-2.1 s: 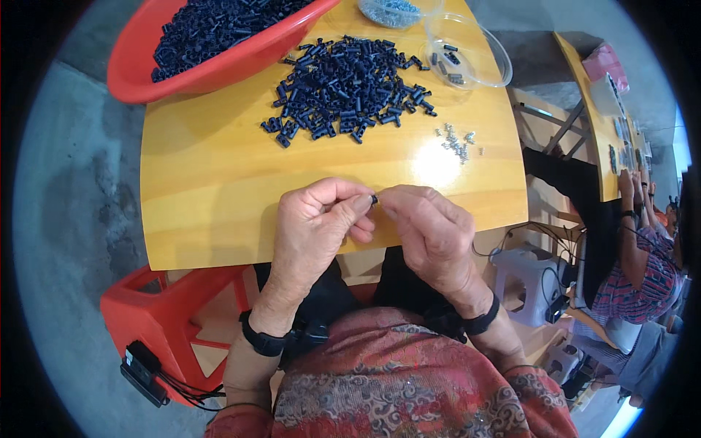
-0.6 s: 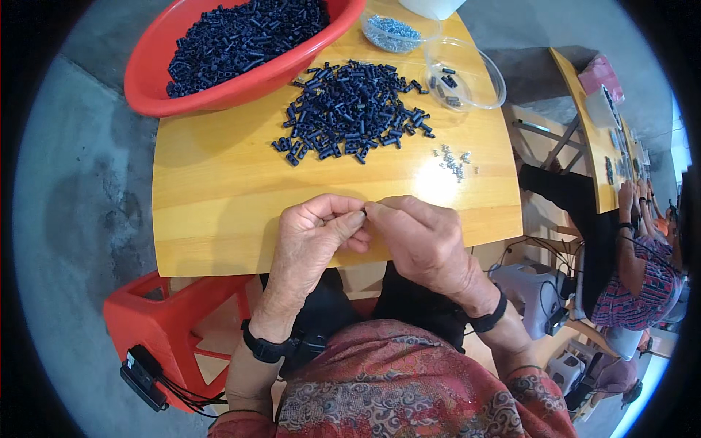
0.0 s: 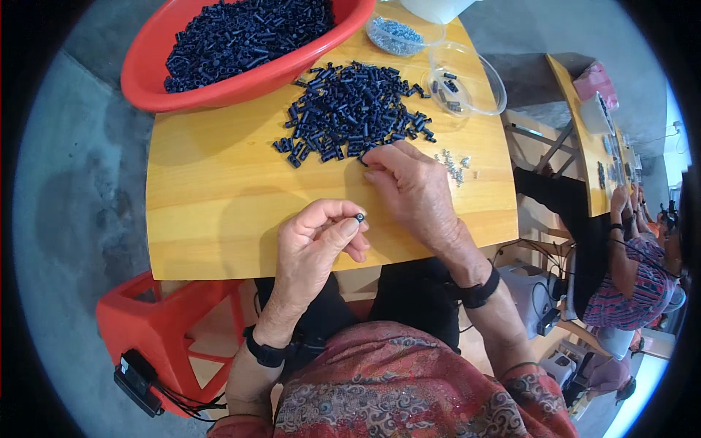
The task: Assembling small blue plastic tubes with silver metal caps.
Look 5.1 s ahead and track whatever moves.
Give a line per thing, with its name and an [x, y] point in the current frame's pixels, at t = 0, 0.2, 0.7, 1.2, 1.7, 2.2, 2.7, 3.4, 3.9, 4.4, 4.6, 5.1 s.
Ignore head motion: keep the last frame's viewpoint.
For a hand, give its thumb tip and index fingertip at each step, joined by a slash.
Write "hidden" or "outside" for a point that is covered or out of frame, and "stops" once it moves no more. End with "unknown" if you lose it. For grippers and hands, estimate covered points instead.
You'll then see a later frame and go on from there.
small dark blue plastic tube: [359, 218] [358, 219] [372, 219] [372, 220] [369, 214] [371, 214] [374, 219] [371, 220] [369, 217] [373, 217] stops
small dark blue plastic tube: hidden hidden hidden [384, 149] [385, 208] [381, 212] [400, 154] hidden hidden hidden hidden hidden
small dark blue plastic tube: [361, 161] [361, 161] [361, 161] [361, 161] [361, 161] [361, 161] [361, 161] [356, 171] [381, 188] [386, 208] [385, 209] [381, 212]
left hand: [354, 221]/[359, 214] [351, 222]/[359, 215] [365, 223]/[368, 214] [368, 221]/[369, 216] [362, 215]/[368, 209] [366, 216]/[369, 210] stops
right hand: [378, 173]/[377, 164] [403, 169]/[402, 158] [410, 155]/[414, 148] [398, 153]/[399, 148] [390, 212]/[390, 202] [386, 216]/[383, 204] [409, 161]/[405, 151] [368, 177]/[369, 171] [388, 191]/[382, 177] [393, 204]/[386, 196] [392, 205]/[385, 198] [384, 209]/[380, 203]

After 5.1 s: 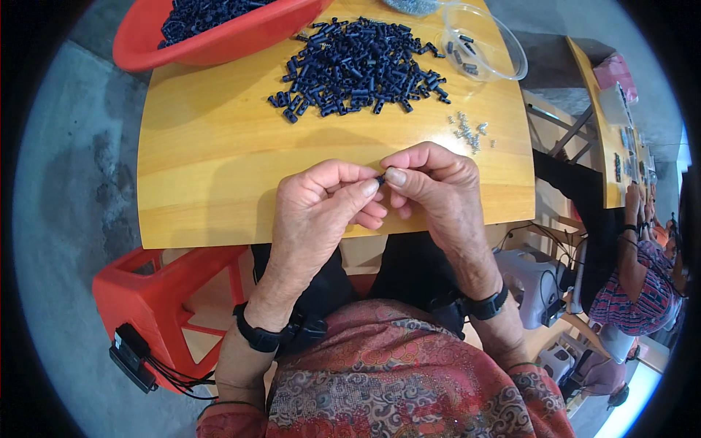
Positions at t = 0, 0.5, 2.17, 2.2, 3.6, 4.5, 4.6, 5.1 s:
small dark blue plastic tube: [379, 181] [377, 178] hidden hidden hidden [391, 168] hidden hidden
left hand: [370, 182]/[376, 180] [368, 181]/[375, 179] [377, 178]/[379, 181] [377, 179]/[379, 182] [378, 189]/[383, 203] [395, 175]/[399, 187] [385, 159]/[389, 167] [321, 123]/[319, 106]
right hand: [391, 171]/[386, 165] [383, 181]/[386, 169] [379, 198]/[399, 187] [377, 199]/[399, 189] [380, 209]/[394, 196] [396, 188]/[402, 169] [427, 152]/[429, 128] [501, 56]/[503, 35]

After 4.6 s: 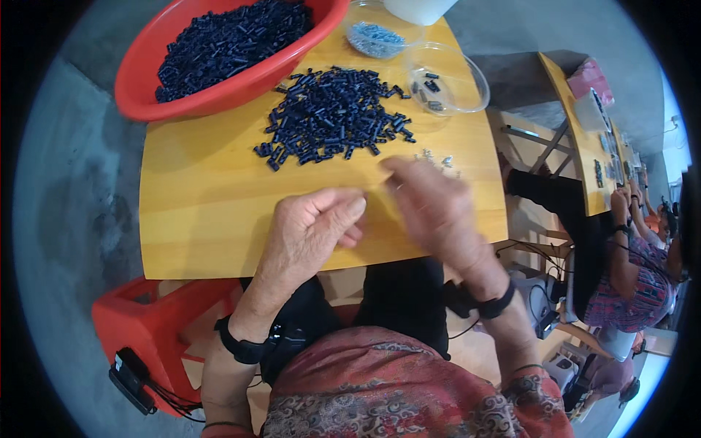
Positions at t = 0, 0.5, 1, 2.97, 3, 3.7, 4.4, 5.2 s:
small dark blue plastic tube: hidden hidden [313, 170] [353, 228] stops
left hand: [358, 199]/[364, 205] [305, 167]/[301, 152] [308, 174]/[305, 166] [343, 231]/[346, 219] [343, 231]/[346, 218] [347, 231]/[352, 222] [349, 233]/[353, 223] [352, 229]/[358, 226]
right hand: [397, 190]/[395, 168] [469, 88]/[470, 68] [393, 183]/[390, 167] [369, 228]/[367, 226] [369, 228]/[368, 226] [371, 226]/[368, 216] [368, 226]/[365, 217] [368, 219]/[366, 218]

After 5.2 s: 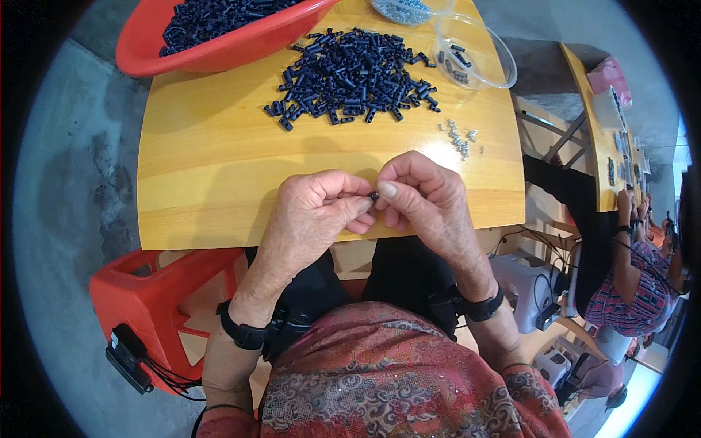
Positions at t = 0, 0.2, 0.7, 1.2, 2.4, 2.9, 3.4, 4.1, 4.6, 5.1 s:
small dark blue plastic tube: [372, 197] [373, 192] [368, 197] [364, 182] stops
small dark blue plastic tube: hidden hidden hidden hidden [371, 166] [369, 170] [368, 179] stops
left hand: [366, 198]/[371, 195] [365, 194]/[370, 191] [365, 198]/[368, 198] [355, 185]/[359, 183] [360, 185]/[363, 178] [357, 185]/[361, 180] [357, 188]/[360, 183] [353, 185]/[357, 179] [351, 185]/[357, 184] [356, 184]/[361, 188]
right hand: [384, 188]/[381, 187] [393, 194]/[391, 189] [390, 213]/[383, 199] [375, 153]/[375, 144] [378, 161]/[366, 159] [377, 164]/[370, 162] [372, 175]/[373, 172] [366, 189]/[366, 172] [368, 200]/[366, 175] [364, 206]/[363, 178]

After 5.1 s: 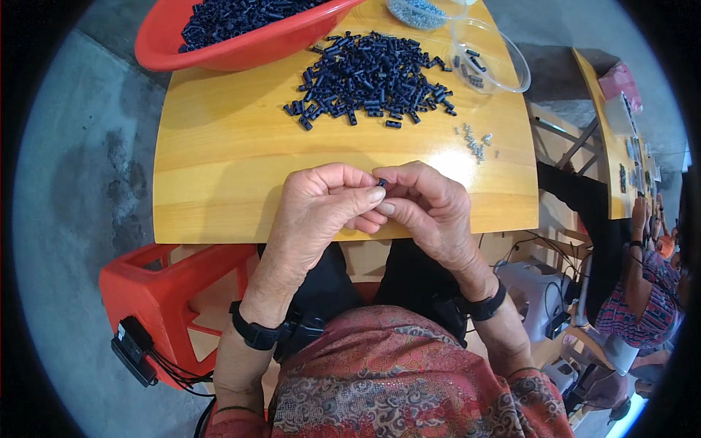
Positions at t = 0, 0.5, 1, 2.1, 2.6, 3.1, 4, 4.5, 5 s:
small dark blue plastic tube: [381, 183] [385, 182] hidden hidden [472, 105] hidden hidden hidden hidden
small dark blue plastic tube: [382, 181] [387, 180] hidden hidden [474, 103] hidden hidden hidden hidden
red plastic basin of blue tubes: [249, 16] [249, 16] [249, 16] [249, 16] [249, 16] outside outside stops
small dark blue plastic tube: [393, 124] [393, 124] [393, 124] [393, 124] [393, 124] [393, 124] [393, 124] [398, 153] [403, 183]
left hand: [374, 184]/[378, 188] [380, 188]/[381, 191] [380, 195]/[384, 200] [377, 208]/[379, 217] [255, 91]/[271, 87] [215, 5]/[234, 16] [327, 142]/[327, 124] [394, 140]/[394, 128] [398, 185]/[399, 185]
right hand: [381, 207]/[380, 178] [378, 207]/[394, 178] [382, 212]/[402, 199] [381, 228]/[396, 216] [463, 116]/[478, 105] [508, 69]/[510, 55] [451, 193]/[451, 175] [446, 178]/[443, 165] [470, 139]/[474, 134]

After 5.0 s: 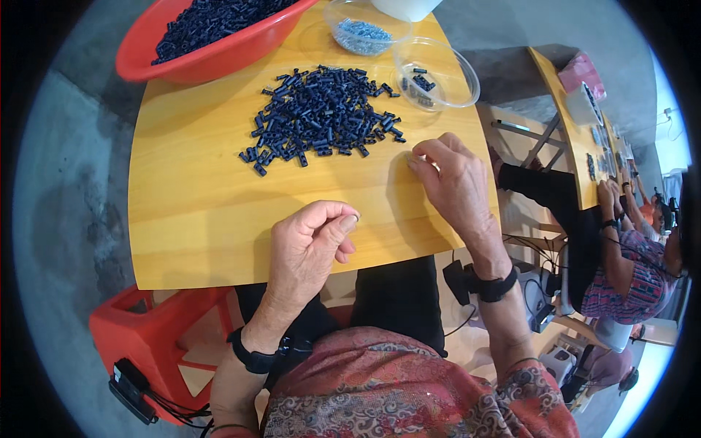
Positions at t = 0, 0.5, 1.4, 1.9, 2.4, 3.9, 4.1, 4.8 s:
small dark blue plastic tube: [356, 218] [340, 216] [336, 220] [354, 229] [358, 240] stops
left hand: [351, 219]/[353, 219] [331, 213]/[343, 211] [329, 212]/[337, 208] [335, 227]/[343, 221] [350, 245]/[355, 238] [356, 239]/[358, 231] stops
right hand: [421, 162]/[425, 158] [402, 171]/[404, 166] [362, 226]/[356, 224] [368, 232]/[373, 225] [372, 239]/[366, 230] [365, 231]/[368, 230] [357, 241]/[358, 224] [366, 225]/[360, 226]

